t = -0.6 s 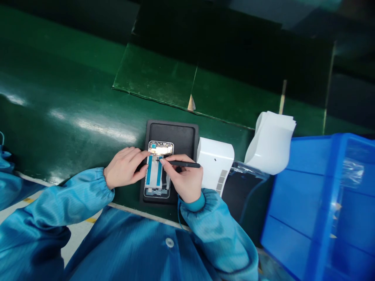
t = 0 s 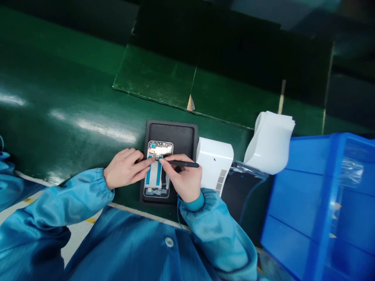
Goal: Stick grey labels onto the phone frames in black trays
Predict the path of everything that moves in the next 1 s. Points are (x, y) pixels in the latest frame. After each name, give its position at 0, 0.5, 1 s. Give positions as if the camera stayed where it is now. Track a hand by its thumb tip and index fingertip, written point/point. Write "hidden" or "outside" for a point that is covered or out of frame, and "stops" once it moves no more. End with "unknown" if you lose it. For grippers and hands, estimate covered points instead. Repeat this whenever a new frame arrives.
black tweezers: (179, 162) (185, 162) (188, 161)
right hand: (162, 160)/(165, 160) (167, 158)/(169, 159) (170, 157)/(173, 157)

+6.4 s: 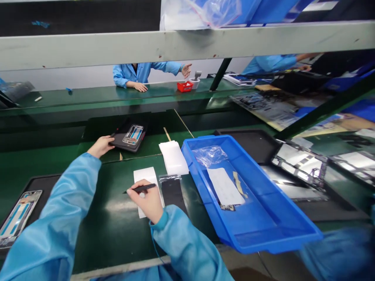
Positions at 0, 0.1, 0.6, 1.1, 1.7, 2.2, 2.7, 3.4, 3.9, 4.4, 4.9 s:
black tweezers: (140, 189) (156, 192) (182, 196) (173, 204) (171, 206) (171, 205) (175, 204) (171, 206) (179, 200) (129, 185) (123, 183)
black tray with red dot and phone frame: (129, 136) (125, 143) (104, 199) (109, 194) (109, 194) (109, 194) (109, 194) (109, 194) (111, 199) (118, 200) (118, 200)
small grey label: hidden hidden (154, 208) (154, 208) (154, 208) (154, 208) (154, 208) (153, 206) (157, 206) (110, 193) (106, 190)
left hand: (116, 137)/(116, 137) (109, 144)/(110, 140) (109, 170)/(115, 170) (150, 207)/(154, 204) (148, 212)/(153, 204) (148, 211)/(153, 204) (144, 208)/(151, 198) (141, 209)/(147, 203) (110, 189)/(110, 184) (104, 200)/(99, 204) (102, 197)/(104, 199)
right hand: (129, 190)/(132, 190) (143, 192)/(146, 191) (169, 194)/(173, 193) (162, 205)/(163, 204) (161, 206)/(162, 205) (161, 206)/(161, 205) (162, 205)/(165, 204) (161, 208)/(163, 207) (165, 203)/(169, 202) (117, 189)/(121, 187) (112, 187)/(117, 187)

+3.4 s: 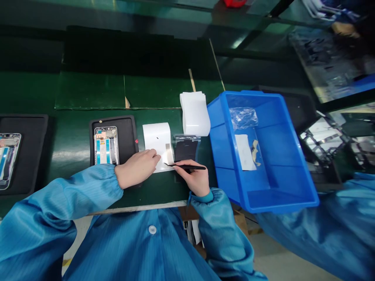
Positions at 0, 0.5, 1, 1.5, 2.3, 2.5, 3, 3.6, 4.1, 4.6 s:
black tweezers: (187, 166) (201, 163) (142, 142) (133, 138) (132, 138) (132, 139) (132, 139) (136, 136) (135, 134) (159, 147)
black tray with red dot and phone frame: (114, 148) (117, 154) (126, 155) (126, 155) (126, 155) (126, 155) (126, 155) (126, 155) (126, 155) (132, 158)
small grey label: (166, 164) (173, 166) (118, 150) (111, 145) (111, 142) (112, 142) (112, 142) stops
left hand: (151, 165)/(158, 160) (117, 144)/(116, 138) (109, 153)/(104, 157) (107, 151)/(108, 153) (107, 151)/(108, 153) (107, 150)/(108, 152) (111, 153)/(115, 147) (113, 156)/(118, 150) (107, 151)/(101, 148) (112, 154)/(110, 143)
right hand: (175, 166)/(176, 165) (181, 163)/(185, 162) (126, 145)/(131, 143) (119, 141)/(124, 141) (118, 141)/(123, 141) (119, 141)/(123, 141) (119, 142)/(123, 142) (121, 139)/(126, 139) (120, 137)/(125, 136) (144, 148)/(148, 148)

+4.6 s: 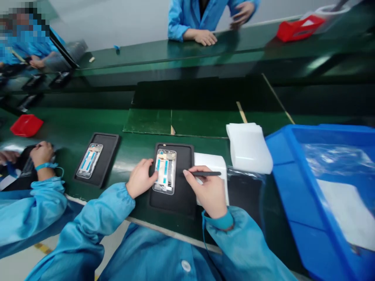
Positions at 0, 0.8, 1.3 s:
black tray with red dot and phone frame: (172, 179) (169, 176) (125, 166)
left hand: (155, 172)/(154, 162) (154, 164)/(152, 152) (116, 156)/(114, 142)

